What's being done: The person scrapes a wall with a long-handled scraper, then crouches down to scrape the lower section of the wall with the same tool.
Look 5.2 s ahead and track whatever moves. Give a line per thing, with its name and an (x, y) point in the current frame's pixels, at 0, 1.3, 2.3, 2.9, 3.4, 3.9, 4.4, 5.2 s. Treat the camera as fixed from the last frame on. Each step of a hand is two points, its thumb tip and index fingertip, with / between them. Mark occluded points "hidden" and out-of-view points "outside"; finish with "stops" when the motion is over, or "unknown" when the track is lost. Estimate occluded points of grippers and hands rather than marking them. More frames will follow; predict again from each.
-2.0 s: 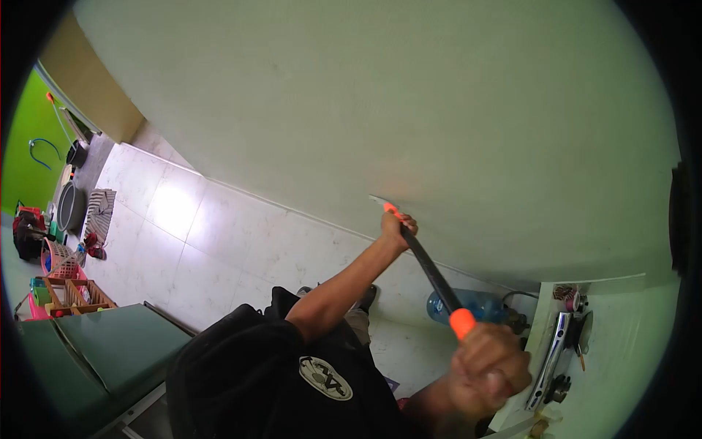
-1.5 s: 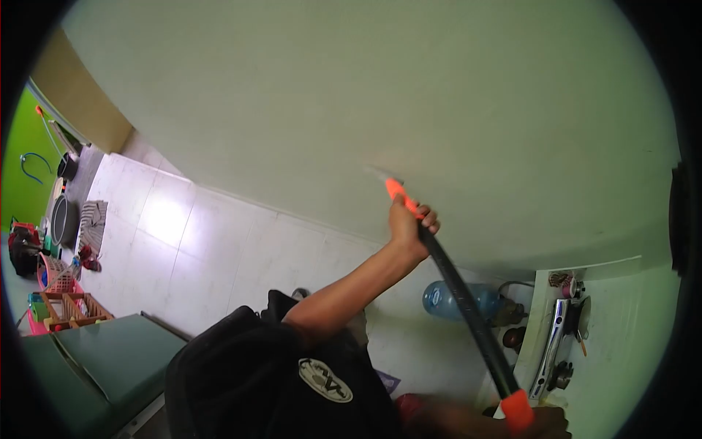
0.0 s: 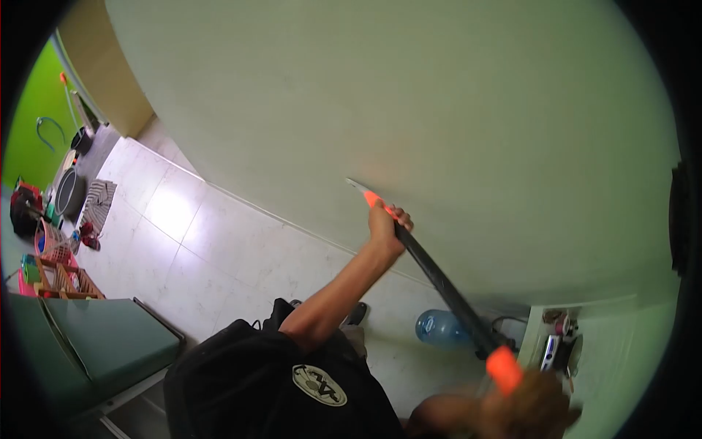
long-handled orange and black scraper: (426, 262) hidden (382, 269) (376, 266) (391, 284) (359, 286) (333, 299) (294, 291)

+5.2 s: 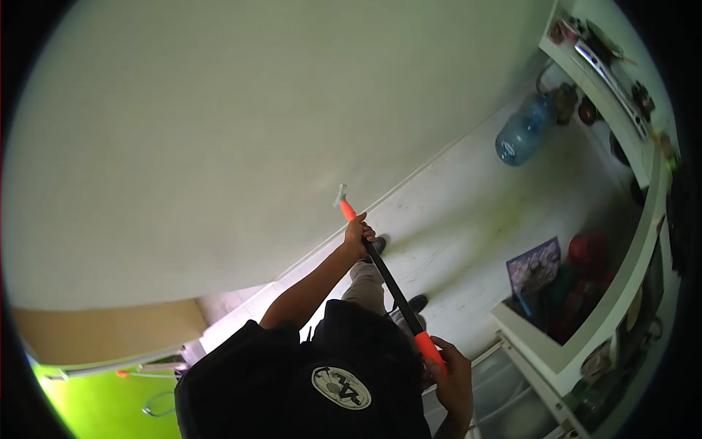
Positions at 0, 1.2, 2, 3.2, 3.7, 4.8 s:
long-handled orange and black scraper: (384, 274) (350, 258) (355, 263) (351, 262) (353, 262) (343, 266)
left hand: (364, 212)/(360, 224) (360, 220)/(350, 223) (358, 226)/(346, 228) (350, 231)/(338, 232) (350, 232)/(339, 234) (343, 229)/(331, 230)
right hand: (426, 361)/(430, 342) (349, 319)/(346, 322) (365, 315)/(365, 313) (376, 326)/(385, 318) (375, 316)/(385, 308) (365, 333)/(376, 324)

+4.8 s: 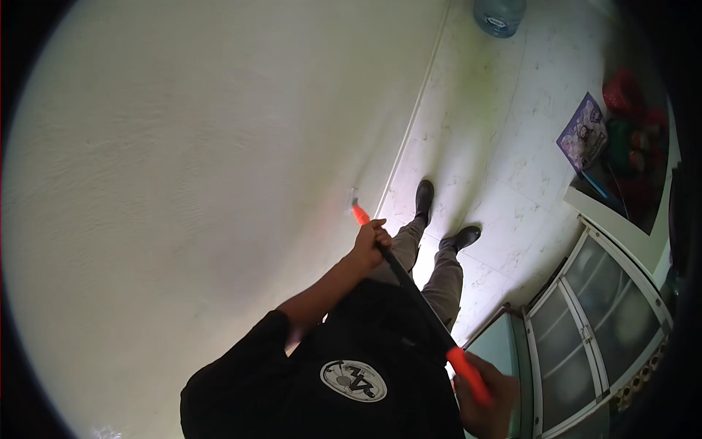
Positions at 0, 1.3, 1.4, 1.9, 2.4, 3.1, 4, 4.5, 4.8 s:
long-handled orange and black scraper: (406, 281) (408, 286) (408, 286) (432, 270) (451, 300) (465, 324) (469, 330) (482, 319) (493, 314)
left hand: (385, 220)/(373, 230) (385, 224)/(374, 233) (386, 224)/(375, 232) (410, 215)/(411, 223) (435, 292)/(440, 288) (381, 275)/(391, 276) (369, 268)/(384, 279) (386, 272)/(402, 276) (451, 311)/(447, 303)
right hand: (459, 374)/(467, 354) (466, 378)/(475, 360) (470, 375)/(478, 357) (487, 364)/(490, 343) (499, 352)/(506, 343) (506, 357)/(511, 353) (511, 361)/(515, 357) (507, 360)/(514, 353) (502, 354)/(507, 348)

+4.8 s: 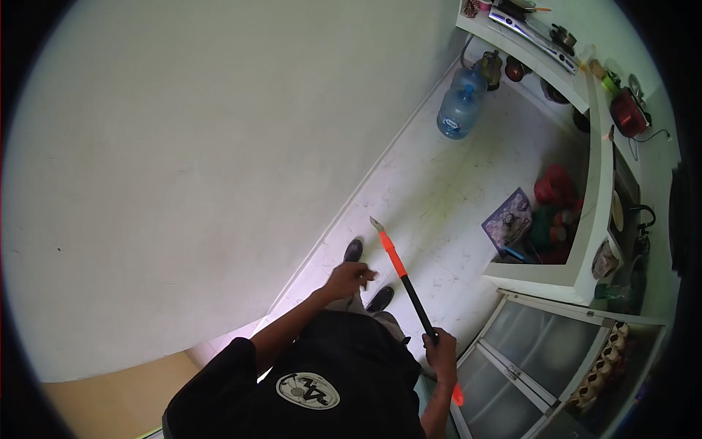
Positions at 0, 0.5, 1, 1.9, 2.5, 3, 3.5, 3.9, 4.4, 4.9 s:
long-handled orange and black scraper: (412, 294) (397, 277) (380, 239) (349, 106) (386, 101) (391, 102) (315, 68) (353, 84) (369, 84) (364, 96)
left hand: (374, 277)/(370, 276) (405, 293)/(396, 287) (388, 250)/(373, 245) (391, 123)/(355, 133) (396, 91)/(362, 109) (400, 103)/(368, 118) (358, 67)/(338, 91) (342, 70)/(345, 98) (332, 84)/(339, 110) (340, 96)/(348, 113)
right hand: (425, 336)/(429, 333) (416, 322)/(419, 319) (443, 337)/(450, 315) unknown

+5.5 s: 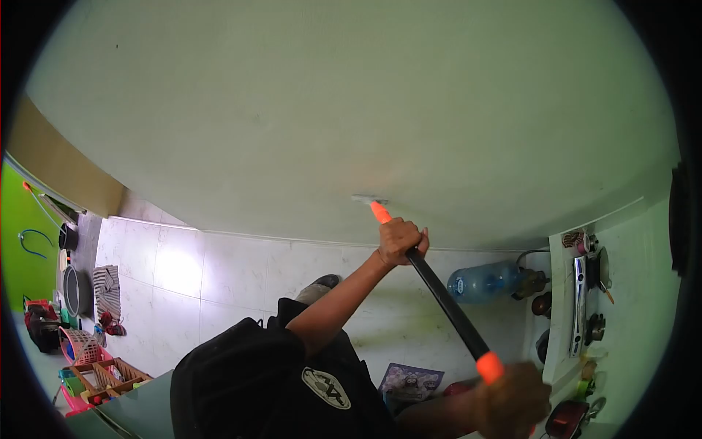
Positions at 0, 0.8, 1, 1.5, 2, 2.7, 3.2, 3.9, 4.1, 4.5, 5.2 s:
long-handled orange and black scraper: (426, 272) (440, 278) (438, 272) (438, 275) (419, 307) (339, 269) (399, 264) (437, 264) (418, 257) (420, 267) (423, 271)
left hand: (422, 229)/(410, 245) (434, 233)/(423, 249) (428, 234)/(418, 249) (437, 241)/(426, 255) (409, 293)/(408, 292) (295, 256)/(297, 247) (358, 242)/(369, 236) (415, 240)/(425, 239) (392, 237)/(402, 234) (401, 245)/(413, 246) (402, 244)/(414, 248)
right hand: (513, 427)/(504, 421) outside (527, 407)/(515, 407) outside/(513, 430) (497, 395)/(488, 393) (422, 320)/(428, 323) (466, 315)/(463, 311) (482, 319)/(475, 308) (474, 308)/(467, 295) (465, 332)/(462, 318) (465, 330)/(461, 319)

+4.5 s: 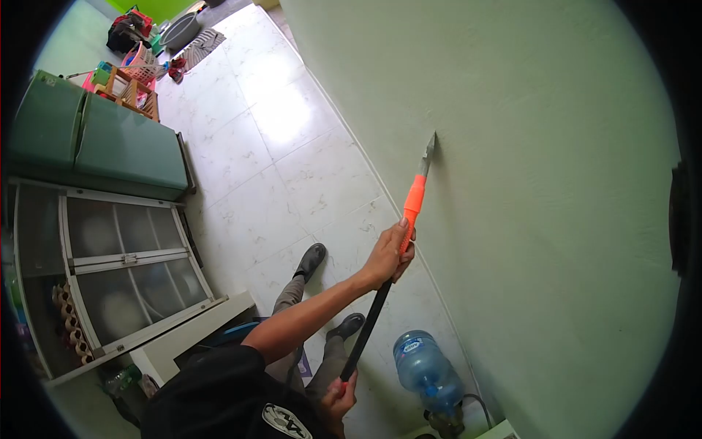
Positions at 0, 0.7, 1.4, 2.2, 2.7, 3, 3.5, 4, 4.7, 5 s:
long-handled orange and black scraper: (393, 270) (387, 275) (382, 245) (385, 245) (386, 265) (384, 261) (390, 272) (385, 258) (379, 261) (376, 252)
left hand: (402, 216)/(412, 239) (403, 215)/(411, 241) (390, 189)/(401, 211) (391, 176)/(402, 200) (397, 204)/(402, 229) (397, 208)/(402, 233) (404, 210)/(411, 233) (397, 221)/(413, 220) (392, 227)/(410, 221) (389, 200)/(408, 194)
right hand: (335, 381)/(355, 368) (334, 380)/(350, 368) (348, 358)/(363, 344) (357, 355)/(370, 342) (336, 370)/(352, 361) (336, 366)/(349, 357) (341, 386)/(363, 372) (338, 354)/(338, 349) (348, 326)/(363, 312) (349, 323)/(362, 309)

